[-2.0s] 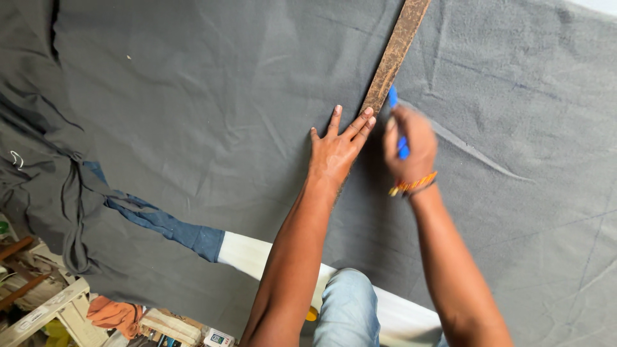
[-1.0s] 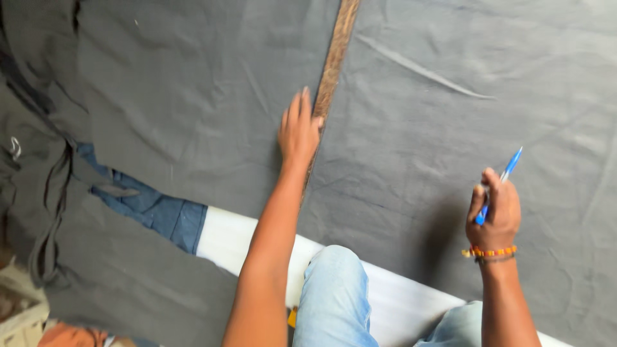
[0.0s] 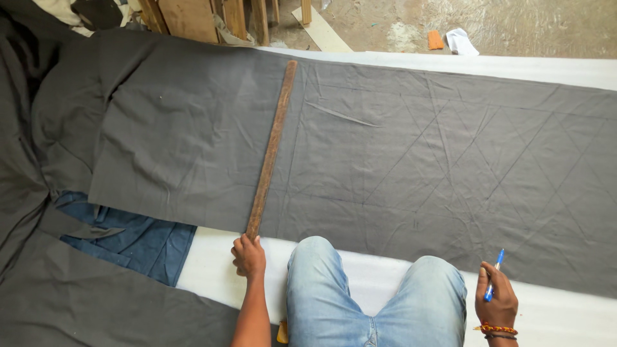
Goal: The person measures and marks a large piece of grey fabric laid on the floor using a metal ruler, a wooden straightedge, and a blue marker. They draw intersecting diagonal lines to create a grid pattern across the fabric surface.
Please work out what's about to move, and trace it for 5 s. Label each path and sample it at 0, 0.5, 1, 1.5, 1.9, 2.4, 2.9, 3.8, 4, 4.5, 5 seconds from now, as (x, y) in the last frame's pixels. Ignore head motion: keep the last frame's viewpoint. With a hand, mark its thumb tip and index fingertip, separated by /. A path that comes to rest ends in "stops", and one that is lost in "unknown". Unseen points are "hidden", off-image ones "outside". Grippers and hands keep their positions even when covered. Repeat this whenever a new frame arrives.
long rusty metal ruler: (272, 150) (259, 172) stops
blue pen: (495, 275) (543, 275) (483, 278) (400, 282) (369, 290) (362, 225) (335, 162) (361, 192) (362, 191) (364, 193) (369, 193)
yellow tape measure: (282, 333) (279, 329) (275, 325) (310, 286) (363, 303) (317, 260) (276, 220) (283, 222) stops
left hand: (259, 234)/(245, 232) (276, 305)/(267, 284) (275, 316)/(270, 309) (312, 292)/(310, 269) (381, 312)/(350, 261) (323, 260)/(320, 247) (277, 216)/(274, 222) (284, 220)/(281, 227) (285, 221)/(282, 228) stops
right hand: (482, 271)/(484, 264) (528, 273)/(532, 266) (575, 272)/(581, 268) (410, 285)/(398, 271) (373, 300)/(364, 288) (360, 237)/(358, 229) (325, 164)/(328, 163) (348, 179)/(347, 188) (349, 180)/(350, 189) (351, 181)/(352, 190) (357, 185)/(357, 193)

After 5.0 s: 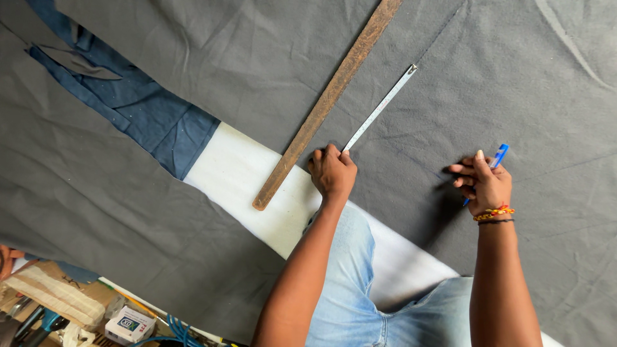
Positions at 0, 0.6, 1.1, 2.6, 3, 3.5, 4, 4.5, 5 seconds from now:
blue pen: (488, 173) (470, 72) (450, 63) (512, 114) (394, 160) (473, 46) (587, 80) (603, 91) (552, 33)
yellow tape measure: (344, 152) (345, 155) (347, 156) (343, 155) (360, 164) (354, 116) (342, 119) (355, 130) (365, 132)
left hand: (346, 153)/(338, 158) (348, 156)/(340, 160) (350, 156)/(342, 160) (347, 153)/(339, 160) (362, 162)/(356, 170) (361, 110)/(350, 117) (351, 111)/(341, 118) (363, 121)/(355, 126) (374, 122)/(365, 126)
right hand: (479, 151)/(469, 161) (444, 67)/(441, 61) (431, 69)/(424, 61) (500, 85)/(494, 78) (377, 146)/(386, 147) (457, 32)/(476, 27) (580, 66)/(608, 53) (598, 73)/(609, 64) (519, 24)/(516, 14)

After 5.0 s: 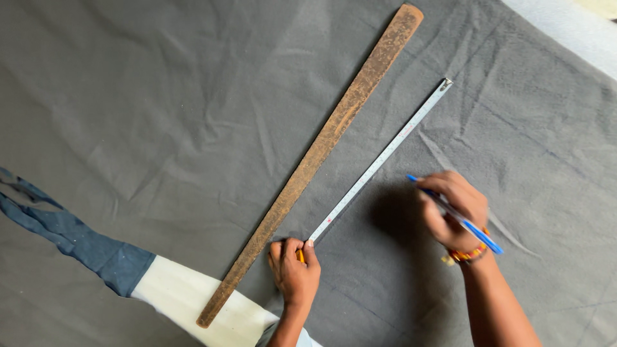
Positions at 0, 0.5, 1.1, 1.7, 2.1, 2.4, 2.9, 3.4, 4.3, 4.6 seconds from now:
blue pen: (455, 214) (434, 190) (439, 189) (436, 188) (434, 188) (441, 187) (463, 217) outside (445, 220) (441, 193)
yellow tape measure: (302, 254) (302, 256) (301, 255) (301, 255) (301, 255) (300, 253) (300, 238) (249, 303) (238, 331) (235, 341)
left hand: (311, 244)/(302, 248) (312, 247)/(304, 250) (311, 247)/(304, 251) (312, 247)/(304, 252) (311, 247)/(304, 251) (309, 244)/(302, 249) (306, 223)/(297, 226) (258, 275)/(254, 270) (353, 181)/(359, 161) (371, 159)/(385, 120)
right hand: (427, 195)/(424, 187) (407, 171)/(403, 167) (408, 170)/(404, 166) (406, 171)/(402, 165) (405, 169)/(401, 164) (410, 170)/(406, 167) (448, 187)/(447, 173) outside (420, 200)/(417, 193) (414, 176)/(411, 173)

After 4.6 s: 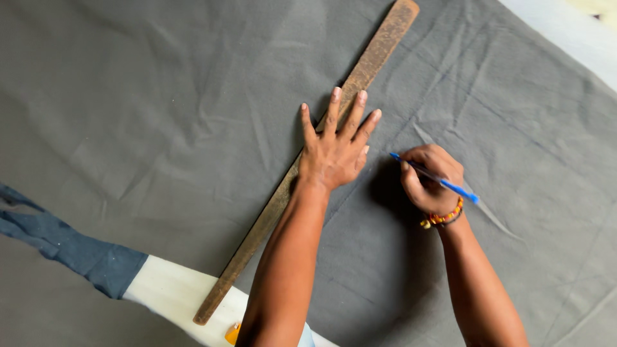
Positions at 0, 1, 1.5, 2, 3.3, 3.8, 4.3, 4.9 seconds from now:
long rusty metal ruler: (308, 160) (308, 160) (308, 160) (308, 160) (281, 120) (401, 170) (409, 173) (410, 173)
blue pen: (434, 177) (420, 187) (434, 194) (434, 334) (422, 323) (421, 319) stops
left hand: (365, 147)/(379, 108) (359, 156)/(379, 118) (357, 157)/(377, 118) (354, 153)/(372, 117) (227, 271)/(214, 252) (310, 259)/(305, 241) stops
right hand: (408, 162)/(405, 158) (398, 170)/(396, 164) (407, 176)/(406, 170) (429, 311)/(433, 301) (422, 318)/(438, 312) (424, 314)/(435, 308) stops

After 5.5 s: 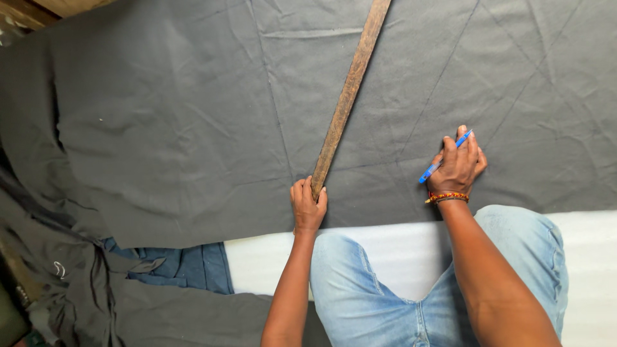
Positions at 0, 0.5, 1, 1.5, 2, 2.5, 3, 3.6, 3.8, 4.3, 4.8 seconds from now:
long rusty metal ruler: (346, 99) (340, 111) (338, 112) (352, 80) (355, 69) (359, 64) (361, 67) (359, 70) (360, 68) (363, 60) (363, 59)
blue pen: (445, 156) (445, 157) (445, 158) (441, 157) (440, 158) outside outside (341, 197) (344, 185) (408, 20) (401, 28)
left hand: (323, 190)/(311, 176) (319, 190)/(307, 177) (319, 190)/(307, 177) (316, 139)/(328, 114) (324, 114)/(348, 87) (335, 113)/(352, 87) stops
right hand: (444, 150)/(446, 138) (444, 151)/(446, 140) (445, 152)/(446, 141) (440, 151)/(444, 139) (438, 153)/(441, 140) outside outside (331, 183)/(330, 175) (334, 178)/(334, 174) (391, 14)/(390, 23) (391, 7)/(393, 8)

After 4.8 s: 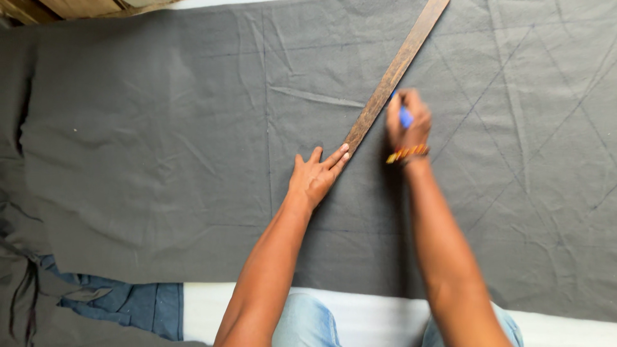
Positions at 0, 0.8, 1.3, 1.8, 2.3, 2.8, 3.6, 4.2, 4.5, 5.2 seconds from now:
long rusty metal ruler: (361, 128) (357, 132) (325, 120) (303, 131) (329, 138) (365, 140) (374, 138) (379, 138) (381, 140) (377, 134)
blue pen: (401, 111) (392, 240) (411, 229) (429, 232) (408, 260) (479, 268) (474, 264) (475, 265) (480, 266) (477, 271)
left hand: (324, 172)/(347, 152) (328, 170)/(346, 147) (325, 153)/(307, 148) (323, 132)/(298, 138) (346, 142)/(322, 148) (374, 134)/(351, 144) (387, 133)/(362, 139) (391, 133)/(365, 138) (394, 134)/(361, 135) (384, 164)/(359, 120)
right hand: (395, 91)/(397, 92) (380, 232)/(382, 221) (400, 221)/(401, 213) (411, 225)/(417, 218) (392, 270)/(403, 248) (457, 273)/(472, 264) (451, 270)/(465, 261) (451, 270)/(466, 261) (454, 270)/(470, 263) (455, 278)/(472, 273)

